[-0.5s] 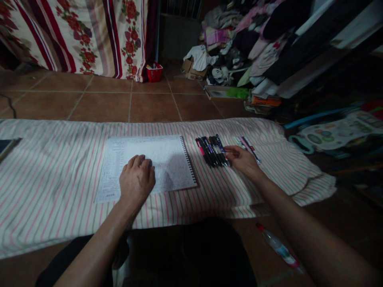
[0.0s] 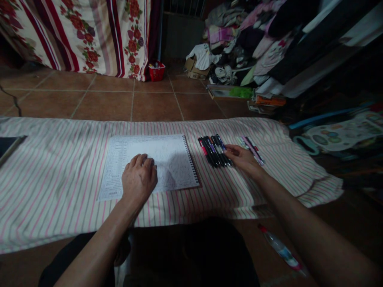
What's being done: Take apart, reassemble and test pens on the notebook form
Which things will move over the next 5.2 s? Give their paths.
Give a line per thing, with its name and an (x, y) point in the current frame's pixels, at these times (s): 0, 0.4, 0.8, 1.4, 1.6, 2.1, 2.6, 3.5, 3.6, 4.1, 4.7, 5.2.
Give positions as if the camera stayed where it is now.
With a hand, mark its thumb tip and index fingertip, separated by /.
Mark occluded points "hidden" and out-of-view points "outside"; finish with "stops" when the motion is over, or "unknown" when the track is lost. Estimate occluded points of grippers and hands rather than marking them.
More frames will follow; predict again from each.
black smartphone in a light case: (7, 147) (7, 147) (7, 147) (7, 147) (7, 147) (7, 147) (7, 147) (7, 147) (7, 147) outside hidden (173, 177)
left hand: (154, 166)/(153, 162) (154, 166)/(153, 162) (154, 166)/(153, 163) (154, 166)/(154, 163) (154, 166)/(154, 163) (153, 166)/(154, 163) (145, 167)/(147, 169) outside outside (11, 169)/outside (10, 191)/(4, 199) (172, 197)/(150, 169)

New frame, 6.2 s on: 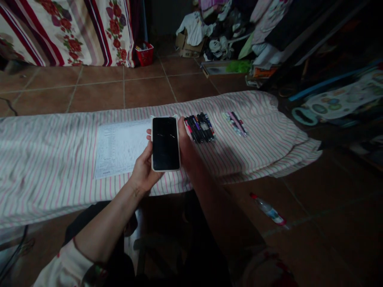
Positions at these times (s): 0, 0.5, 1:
black smartphone in a light case: (165, 144) (162, 144) (152, 130)
left hand: (151, 142)/(159, 137) (148, 141)/(162, 142) (138, 129)/(157, 126)

